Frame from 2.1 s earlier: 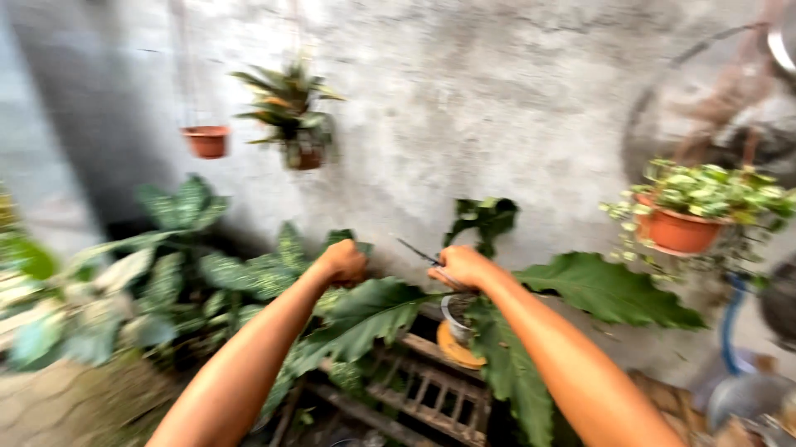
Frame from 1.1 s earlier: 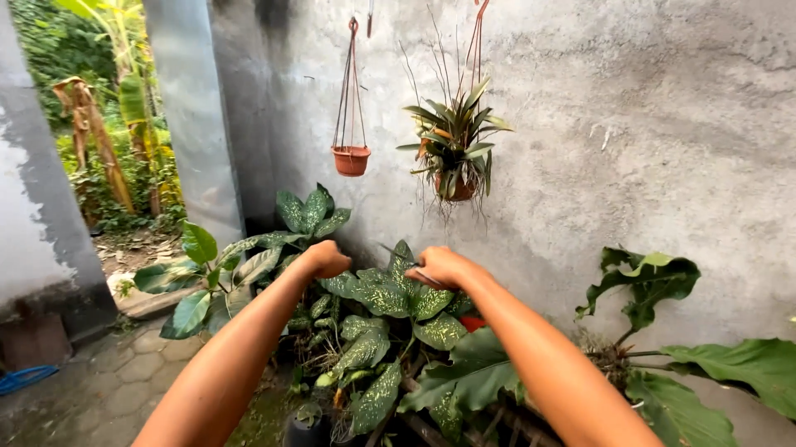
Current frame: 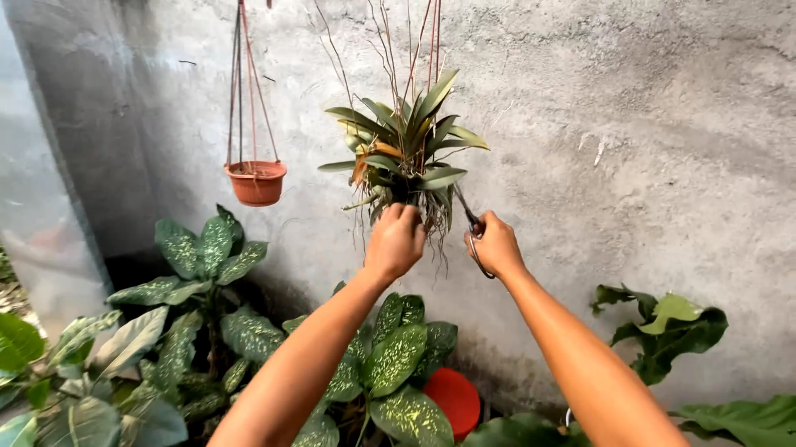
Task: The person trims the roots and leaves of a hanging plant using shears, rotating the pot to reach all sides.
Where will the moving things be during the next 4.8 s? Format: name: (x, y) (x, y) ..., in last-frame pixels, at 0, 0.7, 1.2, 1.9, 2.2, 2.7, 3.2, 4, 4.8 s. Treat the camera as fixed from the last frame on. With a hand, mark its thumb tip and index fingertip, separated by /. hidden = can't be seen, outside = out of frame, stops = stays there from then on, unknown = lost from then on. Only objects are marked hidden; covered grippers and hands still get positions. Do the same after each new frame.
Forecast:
black metal shears: (474, 223) hidden hidden (430, 220) (425, 264) (413, 227) (409, 236) (433, 227) (415, 278)
orchid in terracotta-colored hanging pot: (408, 168) (361, 178) (354, 185) (363, 188) (363, 187) (363, 180) (368, 179) (377, 179) (371, 184)
left hand: (421, 231)/(415, 216) (374, 229)/(369, 211) (369, 225)/(367, 210) (356, 214)/(358, 201) (338, 215)/(334, 198) (377, 230)/(353, 221) (371, 222)/(368, 235) (365, 268)/(363, 254) (362, 290)/(316, 254)
right hand: (467, 236)/(480, 230) (386, 216)/(401, 195) (396, 212)/(392, 200) (409, 228)/(418, 229) (419, 281)/(421, 281) (395, 219)/(394, 226) (392, 237)/(391, 236) (415, 234)/(415, 234) (399, 284)/(399, 289)

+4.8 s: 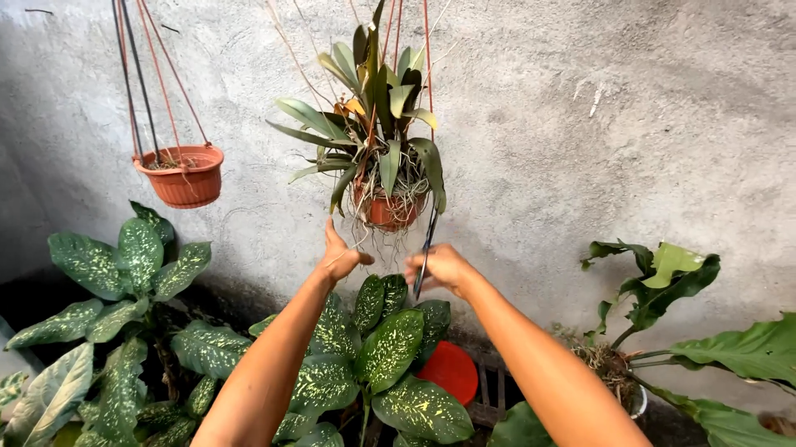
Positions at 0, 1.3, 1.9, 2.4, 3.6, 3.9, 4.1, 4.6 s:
black metal shears: (427, 248) (419, 264) (413, 263) (435, 270) (399, 239) (408, 253) (414, 234) (432, 229)
orchid in terracotta-colored hanging pot: (383, 147) (410, 165) (405, 159) (410, 146) (398, 152) (407, 148) stops
left hand: (371, 258)/(323, 219) (394, 249)/(393, 253) (385, 262)/(374, 280) (400, 299)/(379, 274) (380, 251)/(378, 266) (360, 266)/(343, 241) (351, 215)/(350, 200) (412, 208)/(381, 203)
right hand: (410, 255)/(409, 260) (406, 270)/(421, 251) (418, 269)/(423, 257) (444, 282)/(452, 276) (402, 250)/(418, 248) (404, 261)/(420, 265) (409, 248)/(417, 257) (425, 240)/(431, 246)

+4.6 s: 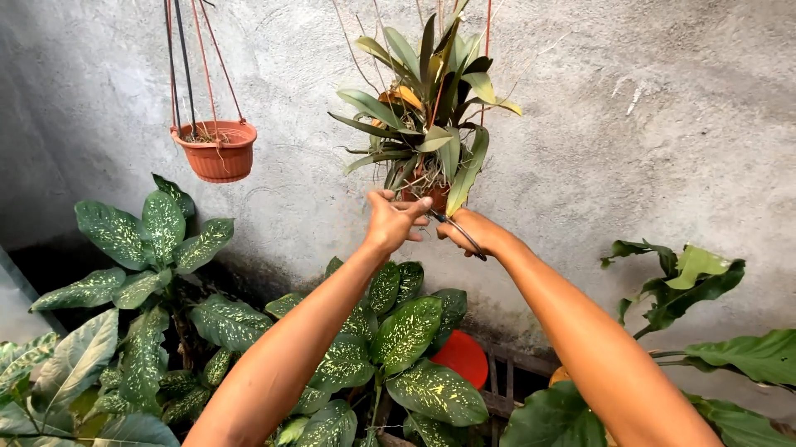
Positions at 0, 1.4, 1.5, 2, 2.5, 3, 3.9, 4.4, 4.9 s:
black metal shears: (445, 220) (457, 223) (450, 225) (443, 229) (467, 232) (450, 86) (479, 133) (476, 134) (459, 123)
orchid in terracotta-colored hanging pot: (425, 134) (420, 137) (418, 140) (412, 136) (438, 122) (422, 128) (406, 128) (417, 129) (419, 128)
left hand: (428, 198)/(396, 191) (396, 199)/(394, 187) (398, 192)/(395, 191) (403, 184)/(391, 200) (392, 163)/(383, 153) (393, 89)/(367, 56) (389, 98)/(378, 106) (404, 95)/(393, 104) (417, 102)/(408, 114)
right hand: (438, 231)/(444, 238) (458, 237)/(459, 249) (452, 241)/(455, 252) (446, 249)/(450, 260) (469, 252)/(475, 265) (447, 99)/(449, 90) (494, 148)/(500, 141) (496, 127)/(503, 112) (481, 124)/(491, 112)

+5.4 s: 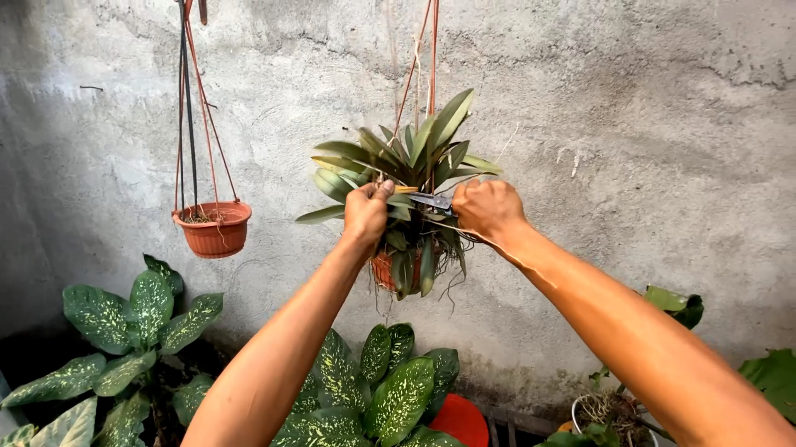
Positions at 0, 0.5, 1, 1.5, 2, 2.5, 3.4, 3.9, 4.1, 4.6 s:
black metal shears: (442, 202) (497, 191) (410, 176) (453, 148) (461, 138) (451, 223) hidden hidden hidden (474, 236)
orchid in terracotta-colored hanging pot: (408, 201) (405, 195) (400, 193) (420, 198) (425, 197) (410, 183) (430, 200) (426, 202) (424, 201) (420, 191)
withered yellow-orange leaf: (403, 190) (363, 216) (301, 192) (118, 143) (355, 419) stops
left hand: (392, 182)/(394, 194) (370, 238)/(370, 221) (266, 212)/(256, 205) (85, 184)/(78, 175) (406, 218)/(403, 189) (381, 193)/(377, 172) (408, 208)/(413, 207) (410, 211)/(410, 217) (407, 196)/(409, 202) (349, 206)/(350, 214)
right hand: (471, 198)/(477, 198) (472, 203)/(472, 210) (404, 187)/(410, 187) (444, 163)/(450, 168) (444, 136)/(463, 147) (430, 229)/(455, 240) (459, 256)/(464, 250) (454, 251)/(457, 250) (459, 244)/(462, 247) (495, 249)/(499, 246)

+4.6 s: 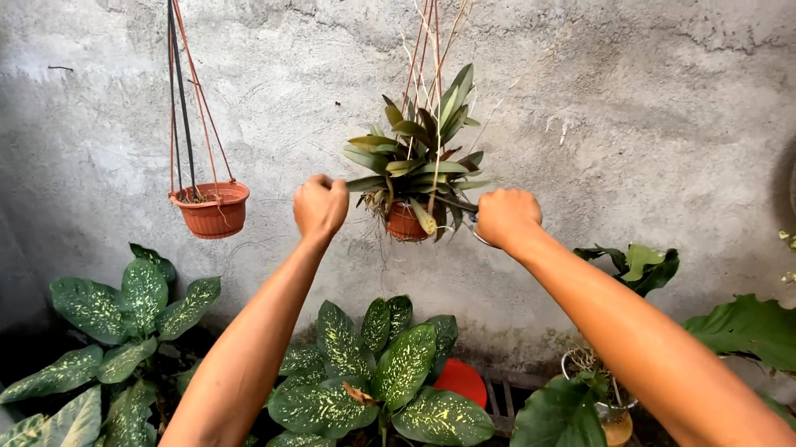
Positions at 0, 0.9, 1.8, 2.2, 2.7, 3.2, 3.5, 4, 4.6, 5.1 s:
black metal shears: (470, 209) (456, 216) (467, 226) (453, 216) (468, 215) (470, 215) (469, 218) (477, 217) (461, 220) (498, 180)
orchid in terracotta-colored hanging pot: (415, 165) (410, 172) (415, 169) (398, 167) (412, 170) (423, 173) (424, 174) (420, 172) (417, 175) (403, 163)
left hand: (344, 184)/(345, 192) (384, 216)/(369, 187) (384, 185)/(382, 192) (389, 200)/(380, 176) (388, 213)/(392, 202) (396, 212)/(395, 194) (396, 211)/(394, 202) (389, 209)/(393, 193) (386, 209)/(389, 196) (340, 195)/(328, 181)
right hand: (492, 220)/(495, 217) (474, 226)/(478, 211) (470, 232)/(483, 228) (464, 225)/(472, 219) (482, 225)/(486, 216) (482, 220)/(487, 212) (474, 226)/(478, 218) (482, 231)/(490, 227) (473, 222)/(480, 224) (484, 183)/(496, 186)

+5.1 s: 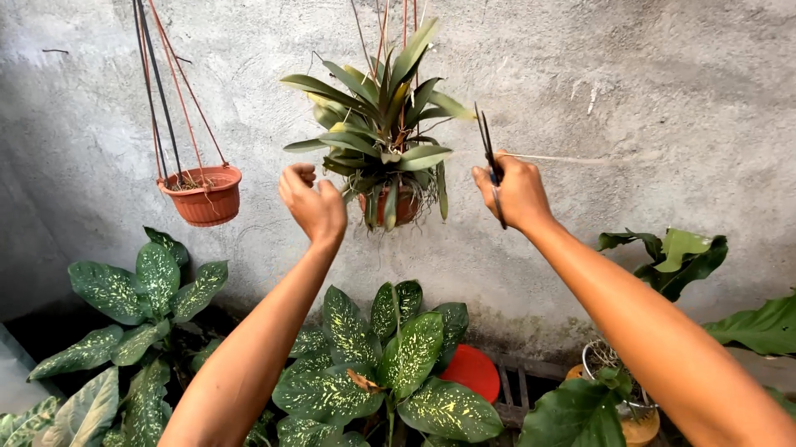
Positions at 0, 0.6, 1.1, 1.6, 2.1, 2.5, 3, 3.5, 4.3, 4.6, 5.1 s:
black metal shears: (493, 168) (466, 154) (457, 150) (462, 149) (476, 197) (488, 167) (456, 159) (463, 167) (472, 158) (471, 137) (397, 166)
orchid in terracotta-colored hanging pot: (389, 149) (416, 142) (411, 140) (421, 140) (415, 144) (411, 162) (410, 158) (423, 169) (401, 173) (401, 173) (417, 163)
left hand: (321, 186)/(308, 171) (431, 196)/(433, 176) (447, 188)/(446, 161) (443, 177)/(442, 171) (421, 176)/(415, 174) (366, 184)/(367, 183) (393, 189)/(359, 161) (397, 135)/(399, 131) (329, 128)/(328, 113) (286, 154)/(254, 134) (342, 135)/(334, 120)
right hand: (475, 171)/(491, 174) (454, 160)/(461, 163) (447, 169)/(454, 179) (452, 168)/(457, 179) (460, 200)/(460, 210) (477, 173)/(475, 178) (444, 168)/(457, 169) (458, 179)/(477, 180) (466, 166)/(476, 166) (458, 140)/(470, 159) (384, 171)/(414, 179)

